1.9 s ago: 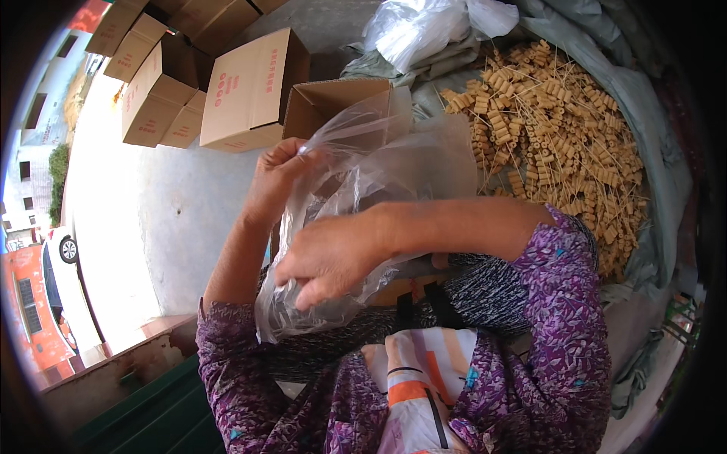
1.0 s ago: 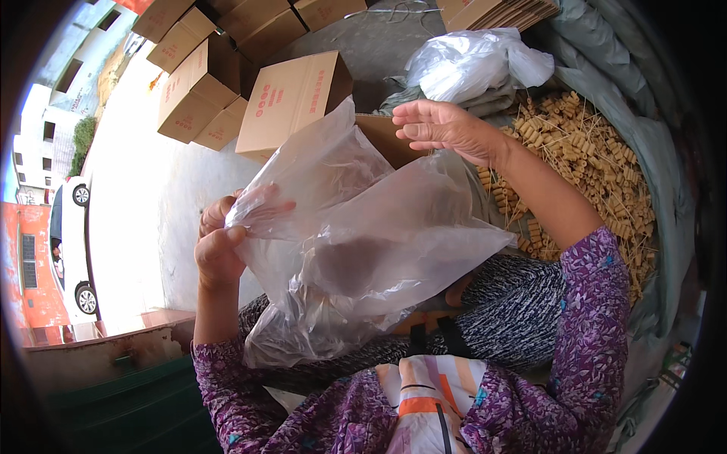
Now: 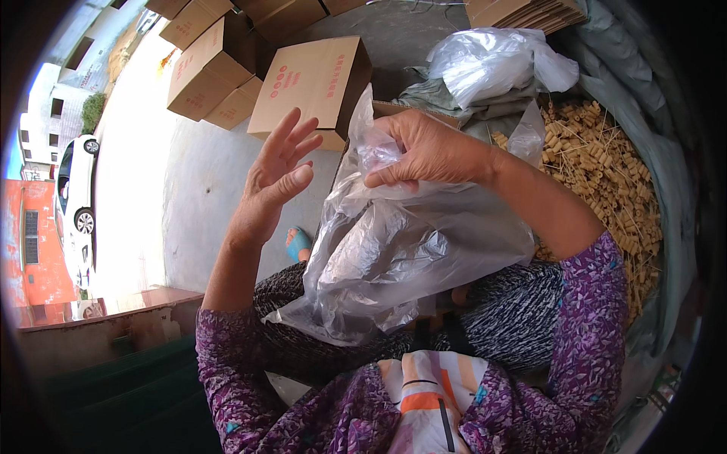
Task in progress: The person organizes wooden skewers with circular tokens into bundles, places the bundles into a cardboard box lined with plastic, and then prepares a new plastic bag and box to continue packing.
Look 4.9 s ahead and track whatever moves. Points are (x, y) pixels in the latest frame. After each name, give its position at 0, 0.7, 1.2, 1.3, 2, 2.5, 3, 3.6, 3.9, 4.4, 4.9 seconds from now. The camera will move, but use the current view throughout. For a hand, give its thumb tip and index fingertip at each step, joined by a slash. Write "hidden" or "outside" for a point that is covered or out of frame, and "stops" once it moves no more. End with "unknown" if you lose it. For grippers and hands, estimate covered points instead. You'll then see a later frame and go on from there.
clear plastic bag: (403, 233) (387, 213) (370, 226) (377, 215) (427, 117) (483, 160) (442, 179) (373, 174) (382, 172) (386, 160) (394, 193)
left hand: (316, 168)/(304, 121) (282, 153)/(296, 152) (338, 160)/(334, 125) (349, 171)/(338, 131) (265, 178)/(269, 170) (384, 159)/(391, 146) (359, 203)/(367, 193) (246, 217)/(252, 196) (290, 127)/(282, 112) (327, 105)/(325, 110) (329, 175)/(329, 166)
right hand: (366, 181)/(374, 171) (395, 85)/(396, 98) (362, 136)/(353, 143) (382, 105)/(369, 109) unknown

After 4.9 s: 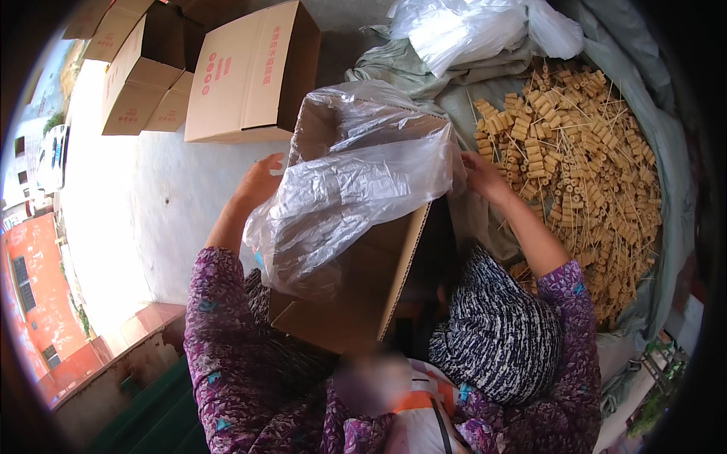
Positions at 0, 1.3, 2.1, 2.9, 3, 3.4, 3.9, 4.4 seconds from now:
clear plastic bag: (358, 182) (353, 238) (333, 163) (329, 191) (326, 192) (355, 210) (386, 185) (387, 170)
open cardboard box: (358, 221) (350, 248) (335, 172) (330, 203) (326, 205) (354, 229) (384, 206) (388, 221)
left hand: (280, 170)/(280, 157) (306, 346)/(310, 344) (319, 266)/(319, 244) (267, 210)/(251, 189) (264, 209)/(251, 190) (276, 171)/(275, 159) (328, 144)/(330, 131) (404, 212)/(408, 203)
right hand: (460, 163)/(458, 153) (403, 332)/(409, 328) (394, 219)/(389, 213) (408, 95)/(403, 85) (413, 102)/(408, 92) (469, 226)/(476, 212) (404, 225)/(414, 212) (387, 199)/(381, 193)

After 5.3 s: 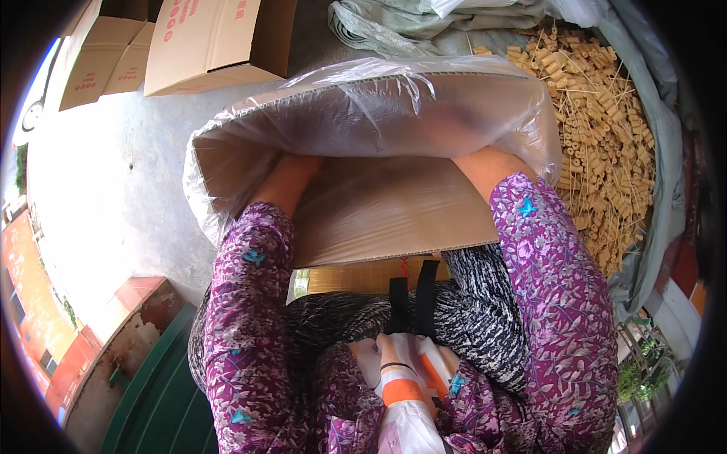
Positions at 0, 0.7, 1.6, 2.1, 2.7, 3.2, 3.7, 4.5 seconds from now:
clear plastic bag: (373, 153) (375, 157) (375, 158) (378, 169) (373, 180) (411, 161) (379, 117) (353, 102)
open cardboard box: (373, 170) (373, 170) (373, 170) (373, 170) (373, 170) (373, 170) (374, 121) (348, 105)
bundle of skewers with tan rolls: hidden hidden hidden hidden hidden hidden (512, 143) (496, 150)
left hand: (333, 147)/(333, 137) (331, 155)/(329, 146) (207, 102)/(209, 82) (228, 131)/(233, 116) (242, 127)/(243, 115) (295, 144)/(309, 122) (349, 200)/(374, 176) (479, 178)/(482, 160)
right hand: (413, 106)/(410, 98) (412, 111)/(409, 102) (530, 37)/(508, 26) (488, 55)/(482, 59) (476, 81)/(467, 80) (541, 88)/(530, 82) (498, 157)/(498, 155) (472, 182)/(468, 187)

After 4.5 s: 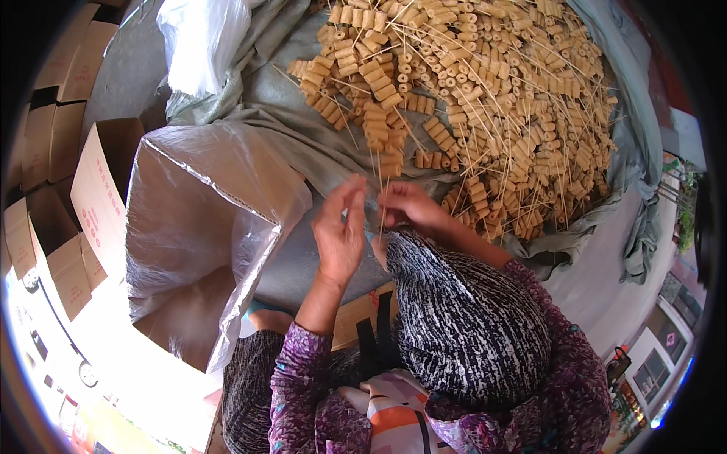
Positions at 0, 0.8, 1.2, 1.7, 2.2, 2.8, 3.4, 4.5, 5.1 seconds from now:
bundle of skewers with tan rolls: (384, 142) (355, 151) (340, 166) (333, 159) (333, 158) (334, 162) (337, 167) (335, 171) (344, 181)
left hand: (366, 199)/(359, 178) (338, 150)/(341, 137) (307, 152)/(342, 139) (342, 159)/(332, 145) (322, 148)/(330, 139) (324, 150)/(331, 141) (300, 157)/(334, 141) (319, 162)/(337, 147) (306, 159)/(349, 149)
right hand: (380, 193)/(382, 200) (368, 215)/(371, 223) (358, 221)/(367, 228) (362, 182)/(369, 191) (366, 166)/(367, 173) (380, 135)/(387, 137) (365, 215)/(370, 217) (388, 138)/(389, 124) (348, 184)/(329, 171)

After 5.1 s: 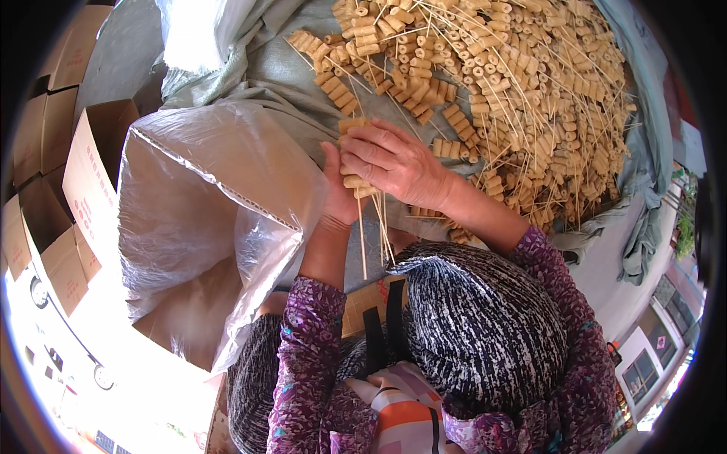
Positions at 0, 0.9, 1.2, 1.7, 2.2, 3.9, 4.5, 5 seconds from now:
clear plastic bag: (212, 225) (212, 225) (212, 225) (233, 240) (223, 255) (212, 233) stops
open cardboard box: (210, 230) (210, 230) (210, 230) (234, 245) (221, 256) (210, 239) stops
bundle of skewers with tan rolls: (361, 168) (421, 139) (436, 162) (236, 219) (285, 166) hidden hidden hidden
bundle of skewers with tan rolls: hidden hidden hidden hidden hidden hidden (400, 154) (382, 150)
left hand: (320, 143)/(365, 133) (458, 167)/(373, 97) (455, 240)/(353, 94) (243, 236)/(233, 175) (289, 175)/(287, 154) (211, 232)/(184, 185) (372, 169)/(361, 155) (382, 168)/(385, 156)
right hand: (367, 172)/(347, 158) (451, 108)/(401, 112) (444, 78)/(391, 70) (307, 231)/(247, 167) (307, 253)/(245, 186) (396, 107)/(399, 98) (400, 123)/(400, 123) (393, 119)/(384, 117)

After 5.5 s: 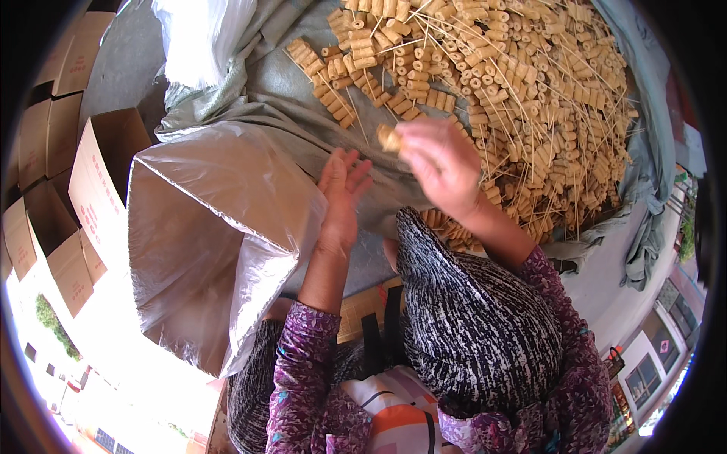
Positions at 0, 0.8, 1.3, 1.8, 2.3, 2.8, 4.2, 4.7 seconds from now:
bundle of skewers with tan rolls: (390, 138) (372, 185) (361, 155) (355, 149) (362, 154) (366, 162) (365, 147) (376, 144)
left hand: (341, 158)/(355, 148) (369, 167)/(376, 157) (332, 143)/(353, 131) (348, 141)/(342, 127) (344, 146)/(348, 129) (341, 153)/(351, 139) (359, 149)/(356, 130) (377, 144)/(370, 126)
right hand: (398, 156)/(399, 144) (415, 135)/(418, 134) (398, 219)/(407, 223) (380, 217)/(390, 220) (371, 96)/(379, 107) (344, 88)/(354, 97) (407, 146)/(401, 149) (398, 125)/(390, 111)

